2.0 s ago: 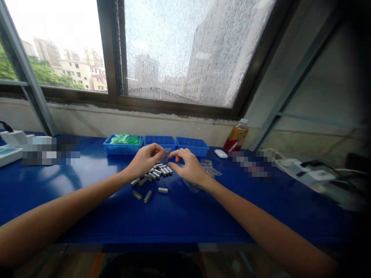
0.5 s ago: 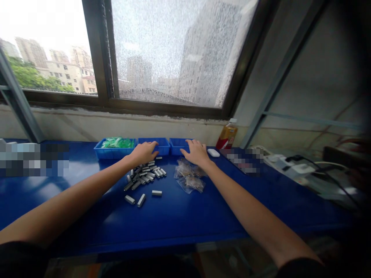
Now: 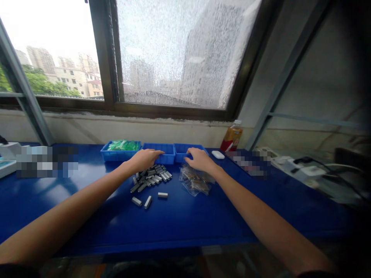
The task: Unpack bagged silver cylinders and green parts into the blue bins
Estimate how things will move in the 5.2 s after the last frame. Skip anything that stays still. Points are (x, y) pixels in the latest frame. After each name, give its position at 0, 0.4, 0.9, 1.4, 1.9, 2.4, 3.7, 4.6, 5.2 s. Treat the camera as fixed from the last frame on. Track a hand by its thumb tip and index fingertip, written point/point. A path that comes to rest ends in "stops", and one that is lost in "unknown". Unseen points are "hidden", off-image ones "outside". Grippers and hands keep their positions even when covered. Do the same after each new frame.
silver cylinder: (137, 202) (137, 202) (137, 202) (137, 202) (137, 202) (137, 202) (140, 196) (153, 170) (157, 173)
left hand: (158, 157)/(165, 153) (140, 155)/(147, 155) (135, 172)/(138, 169) (135, 169)/(135, 170) (146, 155)/(146, 155) (145, 158)/(146, 158) (139, 196)/(139, 197) (153, 169)/(147, 180) (155, 176)/(151, 185)
right hand: (185, 158)/(186, 155) (183, 155)/(183, 147) (174, 160)/(170, 150) (175, 159)/(171, 151) (175, 160)/(170, 152) (177, 160)/(170, 152) (171, 156)/(173, 155) (157, 178)/(157, 176) (157, 175)/(157, 174)

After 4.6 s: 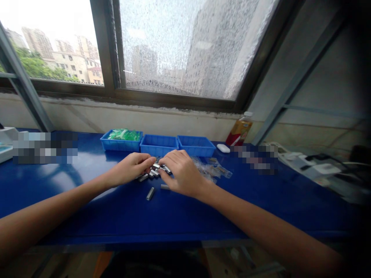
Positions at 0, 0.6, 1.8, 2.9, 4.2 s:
silver cylinder: (156, 161) (161, 164) (178, 144) hidden hidden
silver cylinder: (150, 193) (150, 193) (156, 178) (161, 163) (179, 144)
left hand: (157, 160)/(150, 171) (159, 167)/(155, 177) (154, 179)/(156, 180) (159, 167)/(158, 166) (152, 173)/(149, 175)
right hand: (161, 169)/(161, 167) (161, 166)/(161, 166) (177, 146)/(175, 143) (163, 164)/(166, 169) (179, 145)/(179, 147)

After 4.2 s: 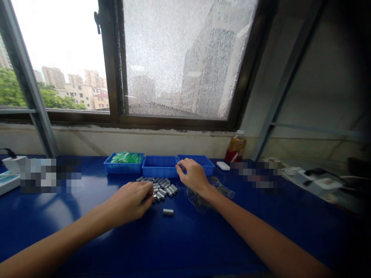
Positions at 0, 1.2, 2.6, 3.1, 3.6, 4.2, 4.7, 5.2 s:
silver cylinder: hidden (161, 187) (162, 186) (165, 171) (175, 166) hidden hidden hidden
silver cylinder: hidden hidden hidden hidden (142, 202) (154, 185) (159, 183) (165, 176)
left hand: (153, 197)/(150, 199) (161, 184)/(159, 197) (160, 192)/(156, 198) (151, 182)/(144, 190) (138, 202)/(137, 203) (153, 189)/(150, 197) (155, 187)/(155, 187) unknown
right hand: (178, 166)/(178, 168) (165, 189)/(168, 192) (165, 186)/(167, 190) (168, 175)/(169, 174) (177, 166)/(178, 166) (158, 197)/(156, 189) (161, 189)/(162, 187) (168, 179)/(169, 179)

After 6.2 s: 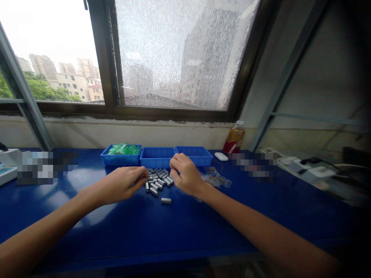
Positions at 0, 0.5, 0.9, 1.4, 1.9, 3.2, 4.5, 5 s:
silver cylinder: (148, 177) (155, 177) (156, 175) (173, 155) hidden hidden hidden hidden
left hand: (147, 180)/(147, 181) (154, 179)/(149, 189) (154, 181)/(154, 181) (138, 183)/(140, 181) (154, 176)/(156, 179) (151, 175)/(147, 185) (153, 175)/(156, 171) (151, 172)/(157, 170)
right hand: (174, 169)/(171, 171) (159, 184)/(158, 180) (157, 182)/(159, 177) (173, 157)/(175, 156) (156, 182)/(159, 172) (156, 181)/(158, 178) (158, 176)/(158, 178) (159, 178)/(158, 174)

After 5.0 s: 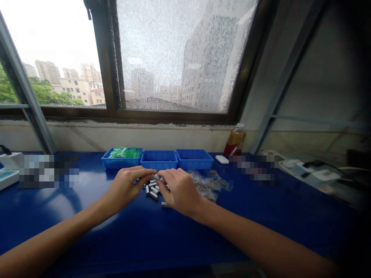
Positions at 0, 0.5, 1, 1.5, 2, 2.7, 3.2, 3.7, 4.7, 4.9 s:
silver cylinder: (157, 175) (156, 175) (175, 154) hidden hidden hidden hidden hidden hidden hidden
silver cylinder: hidden hidden hidden (133, 187) (146, 178) (156, 180) (156, 177) (155, 179) (158, 176) (168, 157)
left hand: (151, 176)/(157, 174) (153, 178)/(157, 177) (139, 182)/(144, 179) (134, 191)/(131, 186) (146, 180)/(145, 181) (153, 186)/(155, 180) (153, 180)/(153, 183) (154, 181)/(147, 193) (153, 175)/(150, 186) (147, 177)/(147, 174)
right hand: (159, 182)/(158, 178) (158, 181)/(157, 174) (172, 156)/(175, 156) (177, 167)/(177, 173) (167, 186)/(162, 180) (158, 181)/(159, 181) (157, 184)/(158, 179) (160, 184)/(164, 187) (160, 178)/(160, 176) (169, 159)/(171, 161)

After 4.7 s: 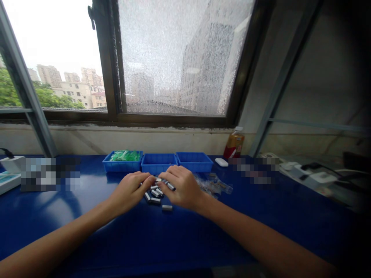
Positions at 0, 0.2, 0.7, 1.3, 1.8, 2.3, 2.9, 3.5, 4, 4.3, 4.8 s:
silver cylinder: (158, 179) (168, 160) hidden hidden hidden hidden hidden hidden hidden hidden hidden
silver cylinder: hidden hidden hidden (141, 182) (151, 178) (157, 183) (158, 182) (157, 184) (156, 179) (156, 183) (159, 184)
left hand: (154, 178)/(151, 189) (147, 179)/(148, 176) (138, 181)/(145, 173) (140, 188)/(145, 184) (149, 179)/(148, 182) (158, 188)/(154, 192) (156, 183)/(155, 187) (156, 188)/(158, 186) (153, 178)/(152, 186) (155, 178)/(153, 195) (159, 187)/(156, 190)
right hand: (160, 180)/(161, 179) (169, 162)/(171, 164) (176, 162)/(174, 163) (164, 178)/(164, 177) (160, 181)/(156, 173) (163, 189)/(155, 186) (160, 188)/(163, 187) (160, 191)/(162, 191) (159, 183)/(161, 183) (160, 182)/(163, 186) (162, 180)/(164, 185)

